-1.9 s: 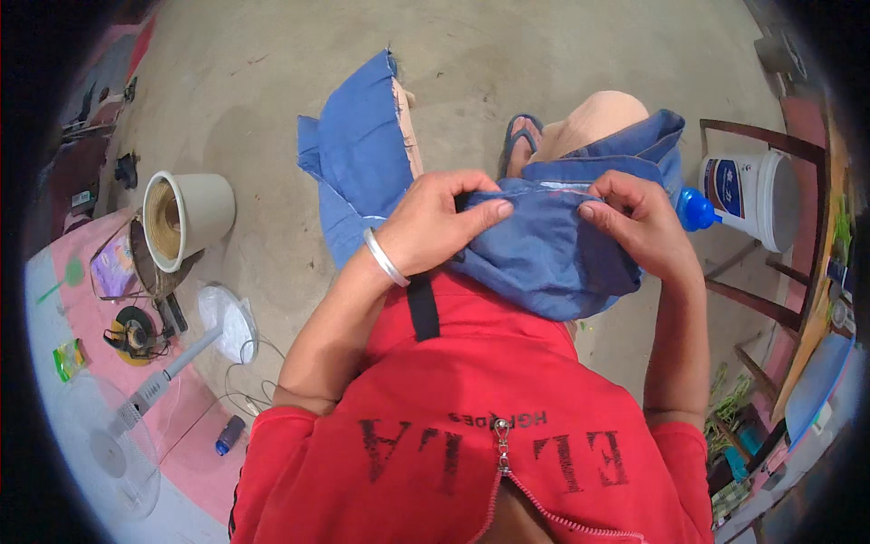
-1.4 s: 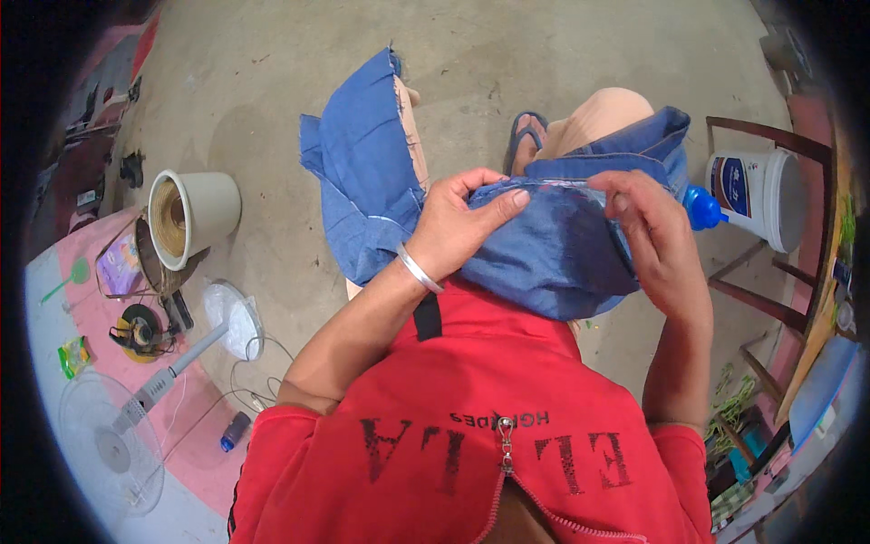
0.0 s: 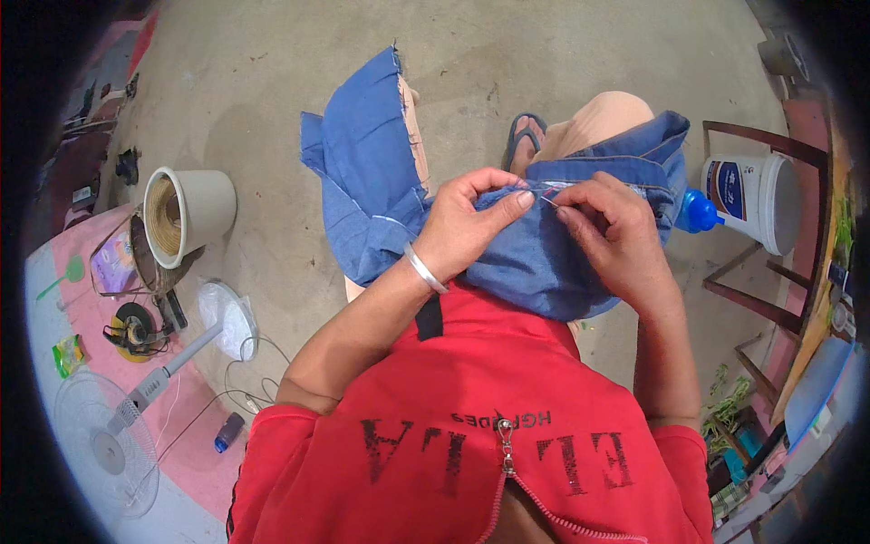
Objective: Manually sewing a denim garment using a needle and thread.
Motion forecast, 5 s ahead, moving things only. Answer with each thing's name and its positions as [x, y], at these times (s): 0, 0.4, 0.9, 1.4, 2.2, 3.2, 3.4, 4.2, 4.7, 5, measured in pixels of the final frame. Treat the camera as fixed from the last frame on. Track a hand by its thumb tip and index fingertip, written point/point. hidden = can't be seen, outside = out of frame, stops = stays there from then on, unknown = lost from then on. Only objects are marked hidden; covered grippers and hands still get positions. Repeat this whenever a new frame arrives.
blue denim jeans: [537, 252] [533, 252] [533, 252] [533, 248] [532, 247] [528, 250] [523, 245] [467, 215] [468, 209] [462, 221]
sewing needle with thread: [549, 201] [545, 207] [547, 203] [547, 200] [543, 199] [535, 204] [523, 200] [442, 167] [453, 155] [446, 165]
left hand: [529, 202]/[526, 190] [520, 205]/[528, 197] [525, 205]/[528, 200] [511, 202]/[515, 207] [519, 205]/[516, 198] [512, 204]/[522, 203] [501, 204]/[510, 201] [420, 188]/[427, 181] [427, 175]/[434, 169] [444, 175]/[441, 169]
right hand: [568, 214]/[568, 203] [566, 219]/[557, 209] [559, 210]/[557, 208] [568, 210]/[563, 204] [565, 211]/[561, 201] [557, 212]/[550, 205] [547, 205]/[539, 200] [464, 164]/[462, 164] [473, 156]/[472, 157] [463, 167]/[460, 154]

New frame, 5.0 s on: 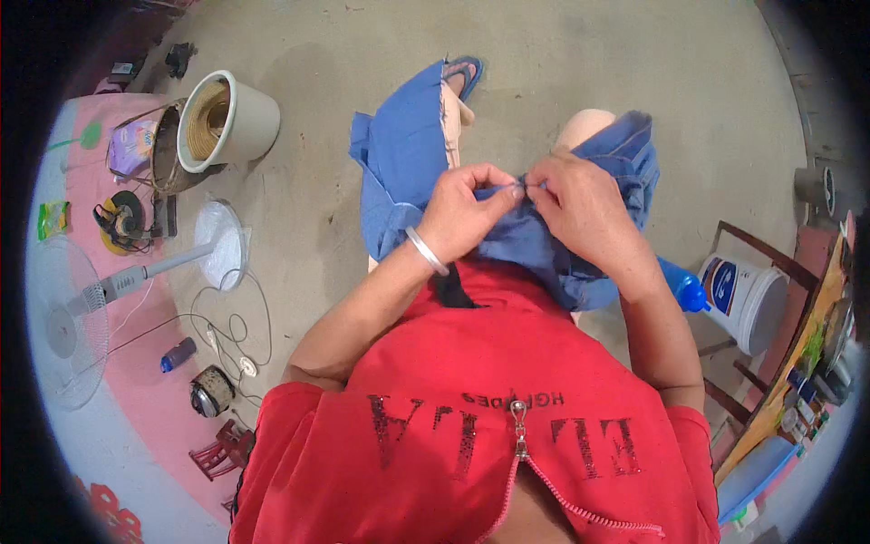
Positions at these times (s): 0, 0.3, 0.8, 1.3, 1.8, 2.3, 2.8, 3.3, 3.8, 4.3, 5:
sewing needle with thread: [525, 189] [541, 196] [538, 203] [545, 198] [537, 188] [530, 193] [537, 189] [531, 188] [517, 188] [539, 187] [720, 226]
left hand: [519, 196]/[517, 190] [523, 201]/[522, 197] [517, 207]/[528, 207] [526, 197]/[533, 197] [519, 194]/[525, 193] [519, 201]/[512, 197] [516, 190]/[520, 192] [514, 189]/[524, 193] [524, 190]/[529, 195] [508, 189]/[509, 190] [480, 195]/[480, 197]
right hand: [538, 196]/[538, 185] [557, 206]/[555, 203] [552, 217]/[547, 214] [561, 207]/[558, 206] [555, 201]/[553, 200] [541, 197]/[548, 192] [554, 199]/[552, 194] [541, 200]/[543, 198] [531, 195]/[534, 178] [595, 139]/[581, 139] [778, 204]/[768, 180]

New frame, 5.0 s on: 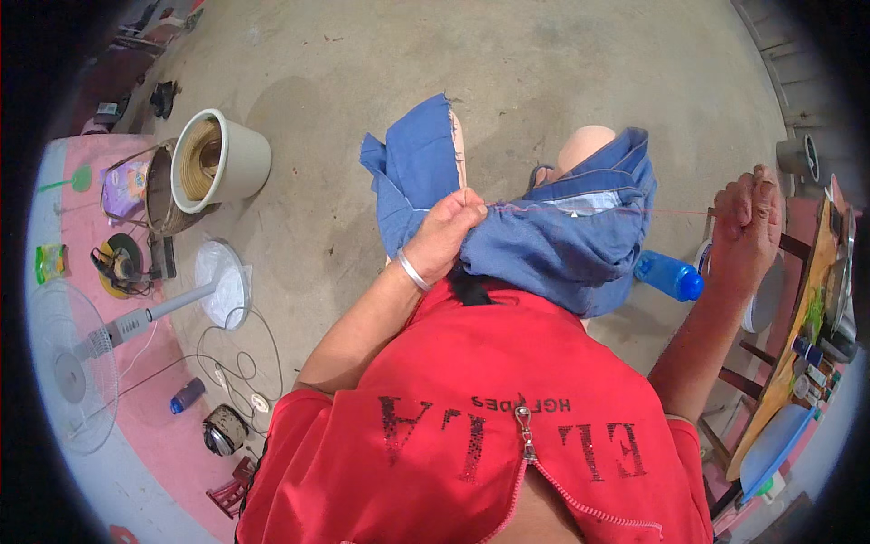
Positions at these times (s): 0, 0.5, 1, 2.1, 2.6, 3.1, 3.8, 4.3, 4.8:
blue denim jeans: [530, 242] [526, 245] [538, 225] [537, 230] [549, 236] stops
sewing needle with thread: [712, 212] [544, 210] hidden hidden hidden hidden hidden hidden hidden
left hand: [486, 209]/[486, 211] [525, 208]/[531, 206] [444, 194]/[430, 193] [377, 197]/[368, 188] [508, 272]/[501, 257] [512, 264]/[516, 254] [527, 226]/[527, 217] [526, 252]/[523, 234] [515, 252]/[507, 241]
right hand: [764, 185]/[753, 164] [550, 219]/[555, 211] [619, 250]/[625, 243] [613, 254]/[628, 251] [607, 259]/[624, 256] [603, 270]/[617, 261] [598, 260]/[613, 253] [603, 254]/[615, 247] [604, 252]/[615, 245]

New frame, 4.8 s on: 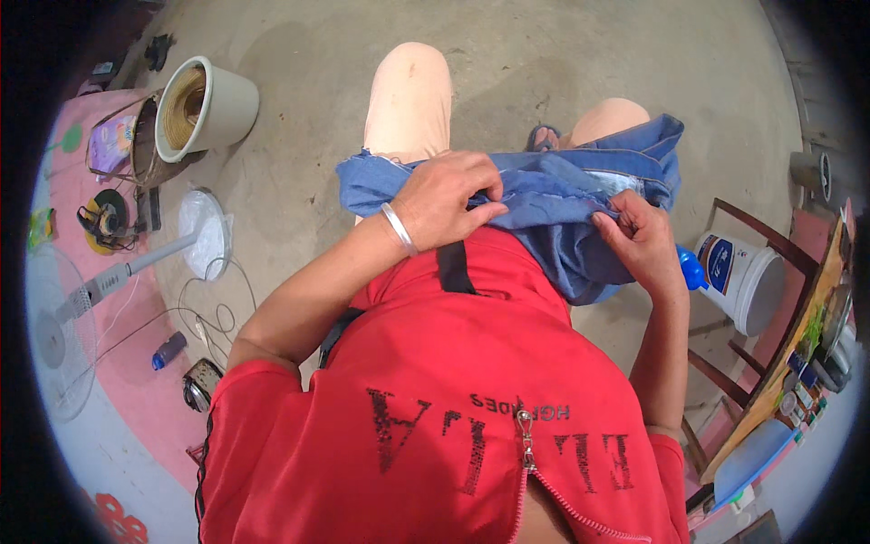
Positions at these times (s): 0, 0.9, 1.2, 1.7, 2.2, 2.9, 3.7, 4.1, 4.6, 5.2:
blue denim jeans: [544, 197] [508, 202] [505, 200] [509, 205] [554, 202] [553, 203] [565, 212] [562, 212] [565, 204] [577, 208]
sewing needle with thread: hidden [524, 191] [518, 187] [524, 180] [613, 196] [605, 187] [623, 219] [591, 199] [607, 200] [738, 204]
left hand: [497, 208]/[489, 195] [480, 173]/[507, 168] [484, 173]/[508, 166] [489, 194]/[500, 187] [501, 196]/[481, 185] [483, 198]/[504, 190] [531, 226]/[528, 203] [545, 207]/[547, 197] [544, 180]/[539, 170] [550, 197]/[545, 188]
right hand: [601, 220]/[614, 215] [532, 195]/[542, 188] [520, 189]/[530, 185] [529, 186]/[540, 181] [609, 211]/[623, 198] [609, 201]/[616, 208] [620, 229]/[623, 223] [587, 209]/[593, 214] [630, 205]/[619, 191] [736, 208]/[735, 197]

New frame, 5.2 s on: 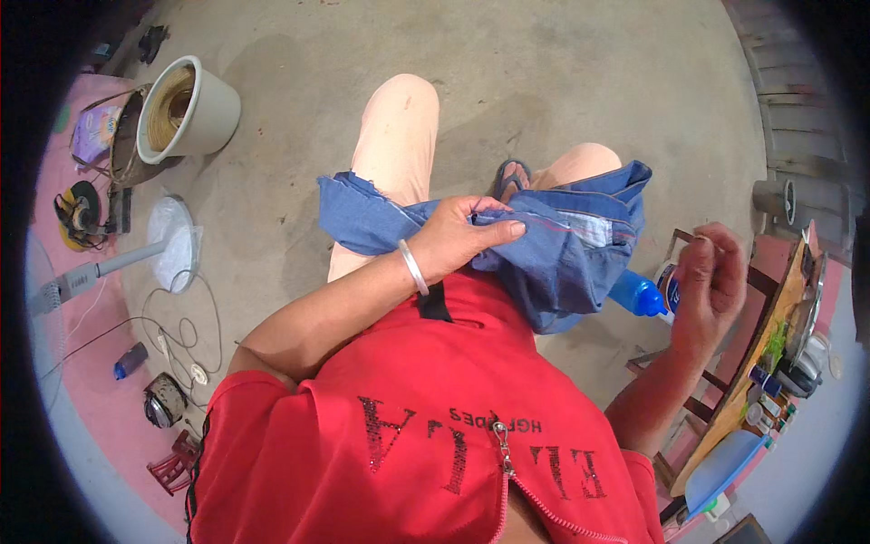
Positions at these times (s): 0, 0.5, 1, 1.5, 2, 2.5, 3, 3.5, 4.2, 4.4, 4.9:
blue denim jeans: [546, 242] [544, 248] [535, 250] [534, 251] [523, 263] stops
sewing needle with thread: [696, 237] [708, 242] [543, 232] [546, 231] [533, 235] [531, 230] [525, 236] [521, 230] [528, 232] [519, 234] [527, 231]
left hand: [522, 231]/[517, 223] [514, 224]/[515, 221] [517, 233]/[512, 223] [520, 234]/[513, 226] [523, 241]/[518, 233] [514, 228]/[511, 224] [508, 235]/[512, 233] [502, 237]/[503, 234] [502, 232]/[500, 226] [507, 238]/[502, 230] [503, 230]/[503, 224]
right hand: [694, 241]/[694, 231] [704, 244]/[706, 233] [568, 244]/[568, 234] [566, 251]/[568, 241] [547, 244]/[549, 236] [554, 241]/[554, 232] [548, 248]/[541, 238] [543, 243]/[539, 236] [553, 242]/[545, 232] [542, 246]/[537, 237] [552, 246]/[546, 235]

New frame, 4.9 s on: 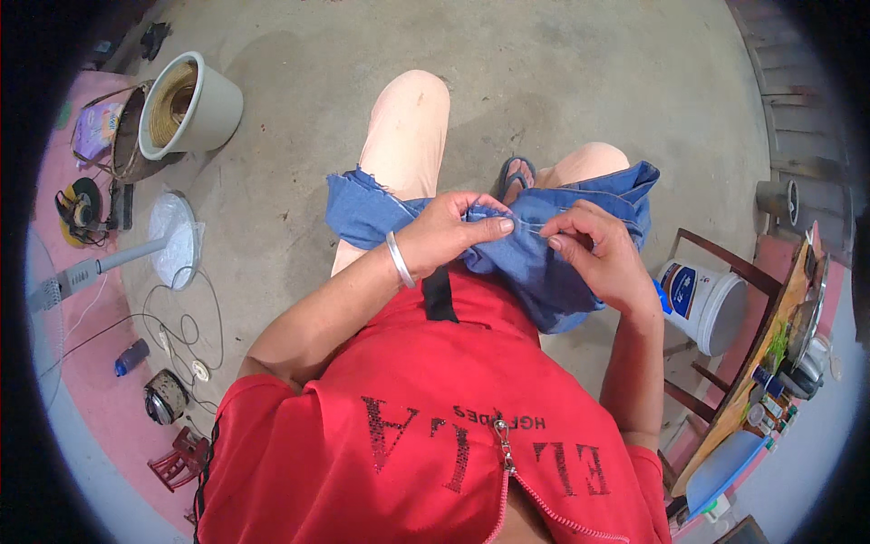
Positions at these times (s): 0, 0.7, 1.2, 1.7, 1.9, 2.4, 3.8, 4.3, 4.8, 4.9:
right hand: [559, 243]/[552, 232] [539, 244]/[537, 234] [552, 245]/[543, 233] [548, 248]/[536, 235] [541, 241]/[533, 229] [544, 242]/[536, 236] [546, 239]/[545, 234] [543, 243]/[538, 236] [532, 241]/[528, 237] [539, 239]/[535, 233]

